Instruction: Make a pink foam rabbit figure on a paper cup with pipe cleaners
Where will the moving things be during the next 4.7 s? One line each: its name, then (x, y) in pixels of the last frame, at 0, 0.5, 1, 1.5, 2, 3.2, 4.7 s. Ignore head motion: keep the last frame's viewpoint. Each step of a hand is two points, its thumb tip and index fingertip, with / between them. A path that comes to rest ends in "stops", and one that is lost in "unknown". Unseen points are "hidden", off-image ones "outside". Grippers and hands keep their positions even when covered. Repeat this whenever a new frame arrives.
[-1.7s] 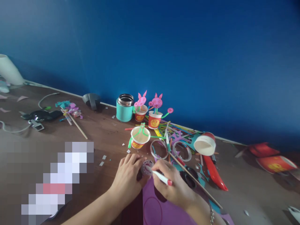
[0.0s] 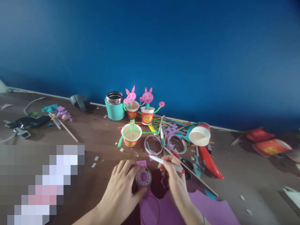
white marker with red end: (166, 164) (167, 164) (166, 164) (162, 185) (157, 196) (152, 161) (177, 168)
small clear tape roll: (143, 177) (144, 176) (145, 175) (144, 176) (143, 176) (144, 176) (137, 162)
left hand: (142, 185)/(144, 169) (142, 185)/(144, 169) (142, 182)/(144, 167) (143, 183)/(143, 171) (141, 185)/(143, 173) (144, 185)/(142, 171) (138, 167)/(135, 155)
right hand: (165, 160)/(163, 163) (164, 161)/(163, 164) (163, 161)/(162, 164) (155, 183)/(155, 186) (153, 187)/(149, 190) (149, 163)/(151, 168) (183, 166)/(179, 168)

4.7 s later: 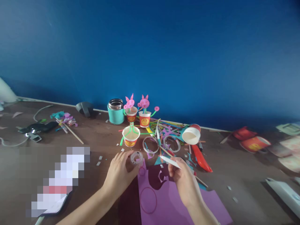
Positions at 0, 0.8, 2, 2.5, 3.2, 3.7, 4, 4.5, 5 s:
white marker with red end: (171, 162) (179, 147) (187, 151) (182, 153) (168, 149) (160, 149) stops
small clear tape roll: (136, 158) (126, 156) stops
long wooden stick: (192, 174) (192, 174) (192, 174) (192, 174) (171, 183) (177, 186) (179, 179) (187, 159) (187, 159)
left hand: (138, 163)/(135, 154) (124, 159)/(125, 152) (168, 134)/(170, 135) (178, 139)/(172, 140) (164, 191)/(171, 188) (161, 182)/(167, 181) (161, 158)/(167, 159) (139, 160)/(141, 162) (148, 182)/(150, 171)
right hand: (175, 160)/(172, 162) (184, 145)/(180, 145) (193, 152)/(188, 151) (186, 153)/(181, 152) (171, 152)/(167, 149) (173, 152)/(168, 154) (176, 164)/(170, 163) (180, 159)/(176, 157) (174, 154)/(170, 150)

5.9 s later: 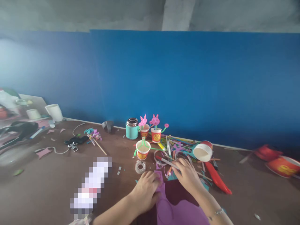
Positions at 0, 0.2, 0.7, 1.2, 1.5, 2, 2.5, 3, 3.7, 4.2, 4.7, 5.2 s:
white marker with red end: (171, 164) (171, 164) (176, 169) (168, 175) (169, 175) (170, 176) (170, 177) (170, 176) (169, 177) (169, 178) (174, 161) (190, 158)
purple-pink foam sheet: (180, 213) (179, 212) (177, 212) (177, 212) (177, 212) (177, 212) (177, 212) (177, 212) (177, 212) (177, 212) (185, 219) (188, 220)
left hand: (162, 196)/(163, 186) (162, 196)/(163, 186) (159, 181)/(161, 164) (161, 184)/(161, 185) (157, 182)/(161, 184) (160, 184)/(163, 184) (157, 183)/(161, 185) (159, 182)/(161, 183) (159, 186)/(163, 173) (157, 188)/(163, 179) (158, 203)/(155, 180) (155, 191)/(155, 173)
right hand: (174, 166)/(171, 164) (174, 166)/(173, 167) (178, 165)/(176, 168) (168, 172)/(167, 174) (167, 175)/(165, 174) (166, 176)/(163, 177) (165, 177)/(162, 177) (166, 176)/(163, 176) (165, 176)/(162, 180) (164, 177)/(163, 181) (177, 161)/(174, 158) (191, 155)/(184, 151)

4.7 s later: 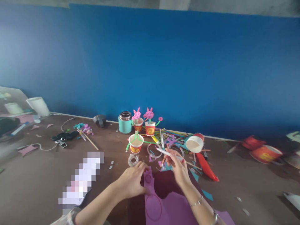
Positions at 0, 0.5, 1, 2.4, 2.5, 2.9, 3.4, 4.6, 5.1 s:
white marker with red end: (166, 153) (181, 150) (171, 162) (166, 170) (166, 170) (159, 171) hidden (168, 158) (166, 176)
purple-pink foam sheet: (174, 207) (177, 208) (177, 208) (177, 208) (177, 208) (177, 208) (177, 208) (179, 211) (182, 208)
red marker cap: hidden hidden hidden (150, 172) (150, 171) (148, 170) hidden (157, 152) (157, 152)
left hand: (150, 193)/(148, 172) (148, 182)/(148, 165) (140, 169)/(149, 159) (152, 174)/(153, 174) (152, 173)/(152, 173) (149, 172)/(151, 171) (138, 162)/(140, 161) (150, 201)/(152, 175) (150, 194)/(151, 162)
right hand: (169, 153)/(166, 151) (183, 147)/(177, 143) (165, 162)/(161, 156) (161, 163)/(157, 172) (160, 164)/(156, 172) (163, 171)/(157, 172) unknown

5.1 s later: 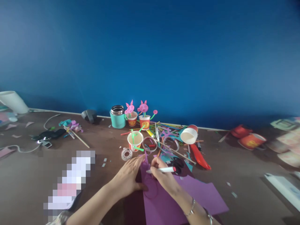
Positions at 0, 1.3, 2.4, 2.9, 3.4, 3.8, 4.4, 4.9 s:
purple-pink foam sheet: (178, 200) (175, 192) stops

